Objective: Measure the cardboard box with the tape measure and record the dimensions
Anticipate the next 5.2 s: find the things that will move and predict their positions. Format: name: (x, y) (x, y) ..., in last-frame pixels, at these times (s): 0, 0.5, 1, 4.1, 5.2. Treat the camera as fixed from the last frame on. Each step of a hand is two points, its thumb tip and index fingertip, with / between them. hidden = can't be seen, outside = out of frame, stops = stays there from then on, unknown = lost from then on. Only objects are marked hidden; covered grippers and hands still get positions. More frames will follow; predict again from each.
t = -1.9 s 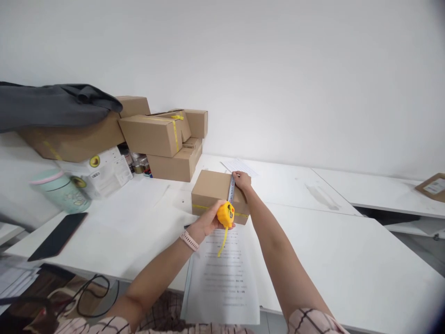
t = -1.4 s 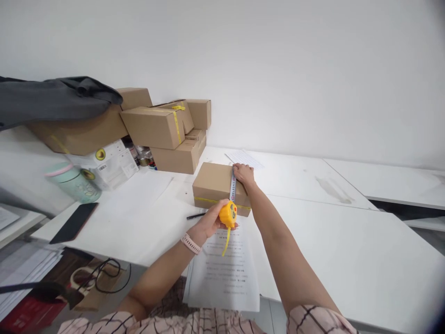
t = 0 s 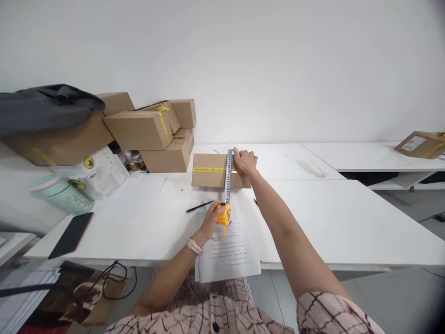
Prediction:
yellow tape measure: (224, 214) (228, 220) (221, 227) (167, 222) (167, 222)
black pen: (200, 206) (200, 206) (200, 206) (194, 210) (217, 212)
left hand: (227, 207)/(227, 206) (235, 217)/(232, 211) (226, 221)/(225, 215) (206, 224)/(209, 227) (209, 244)/(210, 230)
right hand: (235, 149)/(236, 158) (230, 150)/(236, 157) (234, 148)/(237, 158) (201, 206)/(197, 203) (202, 214)/(205, 217)

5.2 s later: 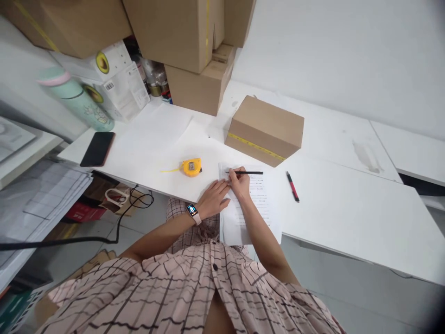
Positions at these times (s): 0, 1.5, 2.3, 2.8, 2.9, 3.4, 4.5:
yellow tape measure: (192, 167) (192, 167) (192, 167) (192, 167) (192, 167) (192, 167) (221, 179)
black pen: (246, 173) (240, 175) (241, 174) (241, 174) (243, 174) (242, 173) (260, 191)
left hand: (229, 199)/(233, 187) (226, 196)/(229, 187) (226, 196)/(229, 188) (227, 196)/(229, 188) (227, 196)/(229, 188) (226, 196)/(229, 188) (223, 185)/(223, 170)
right hand: (230, 170)/(232, 173) (227, 172)/(231, 177) (229, 173)/(232, 177) (229, 173)/(232, 177) (230, 173)/(233, 177) (230, 173)/(234, 176) (255, 177)/(246, 173)

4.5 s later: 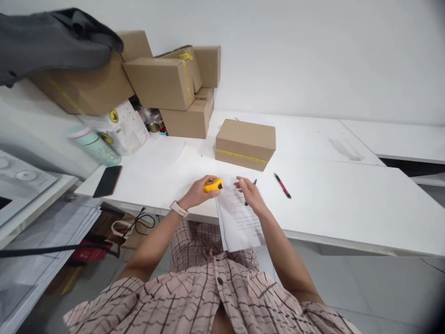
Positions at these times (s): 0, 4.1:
yellow tape measure: (213, 186) (230, 157)
left hand: (217, 191)/(215, 179) (235, 139)/(239, 147)
right hand: (243, 180)/(237, 179) (249, 117)/(248, 121)

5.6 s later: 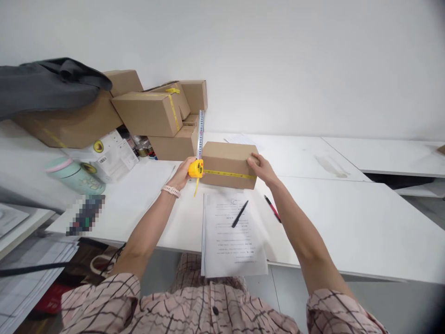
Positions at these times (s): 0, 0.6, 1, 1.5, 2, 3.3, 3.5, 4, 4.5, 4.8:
yellow tape measure: (197, 169) (207, 193) (222, 202) (224, 206) (226, 211) (208, 252) (200, 232) (175, 209) (179, 210) (179, 210)
black pen: (240, 213) (240, 213) (240, 213) (240, 213) (240, 213) (240, 213) (240, 213) (247, 223) (251, 216) (230, 206)
left hand: (196, 158)/(199, 160) (209, 179)/(209, 180) (228, 192)/(226, 195) (228, 194)/(226, 197) (230, 199)/(227, 201) (214, 259)/(214, 231) (205, 236)/(203, 214) (198, 219)/(200, 206) (224, 244)/(223, 225) (223, 242)/(221, 223)
right hand: (248, 159)/(251, 154) (245, 144)/(240, 148) (241, 139)/(241, 149) (233, 141)/(240, 148) (233, 141)/(241, 148) (238, 220)/(235, 232) (236, 210)/(239, 216) (250, 216)/(246, 213) (237, 206)/(235, 210) (214, 197)/(215, 205)

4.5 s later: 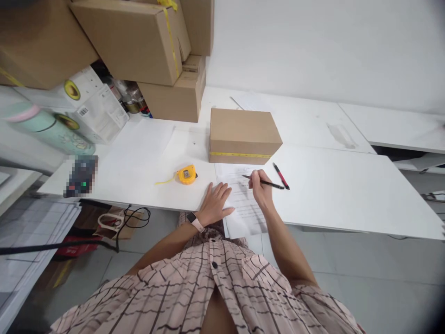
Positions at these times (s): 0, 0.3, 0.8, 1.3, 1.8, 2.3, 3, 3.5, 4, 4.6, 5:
black pen: (265, 182) (241, 172) (242, 172) (238, 174) (238, 170) stops
left hand: (233, 207)/(232, 190) (232, 205)/(230, 188) (230, 199)/(228, 184) stops
right hand: (252, 172)/(248, 176) (225, 162)/(224, 170) (226, 166)/(227, 170) (221, 170)/(224, 172) (224, 169)/(228, 173) (223, 169)/(227, 174) (224, 170)/(228, 174) stops

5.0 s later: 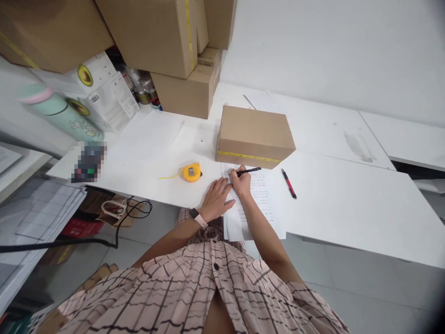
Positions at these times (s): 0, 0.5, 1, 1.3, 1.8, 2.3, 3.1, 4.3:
yellow tape measure: (191, 172) (191, 172) (196, 170) (203, 175) (241, 160) (195, 113) (203, 115) (262, 177)
black pen: (245, 171) (246, 171) (261, 188) (257, 195) (273, 197) stops
left hand: (233, 201)/(232, 186) (233, 200)/(232, 186) (207, 181)/(204, 168) (210, 180)/(208, 167) (245, 162)/(243, 146) (202, 103)/(199, 103) (215, 105)/(211, 108) (283, 165)/(276, 174)
right hand: (233, 170)/(236, 175) (233, 170)/(236, 175) (259, 181)/(256, 180) (260, 182)/(255, 177) (273, 153)/(270, 160) (296, 123)/(296, 128) (285, 125)/(286, 132) (270, 101)/(266, 111)

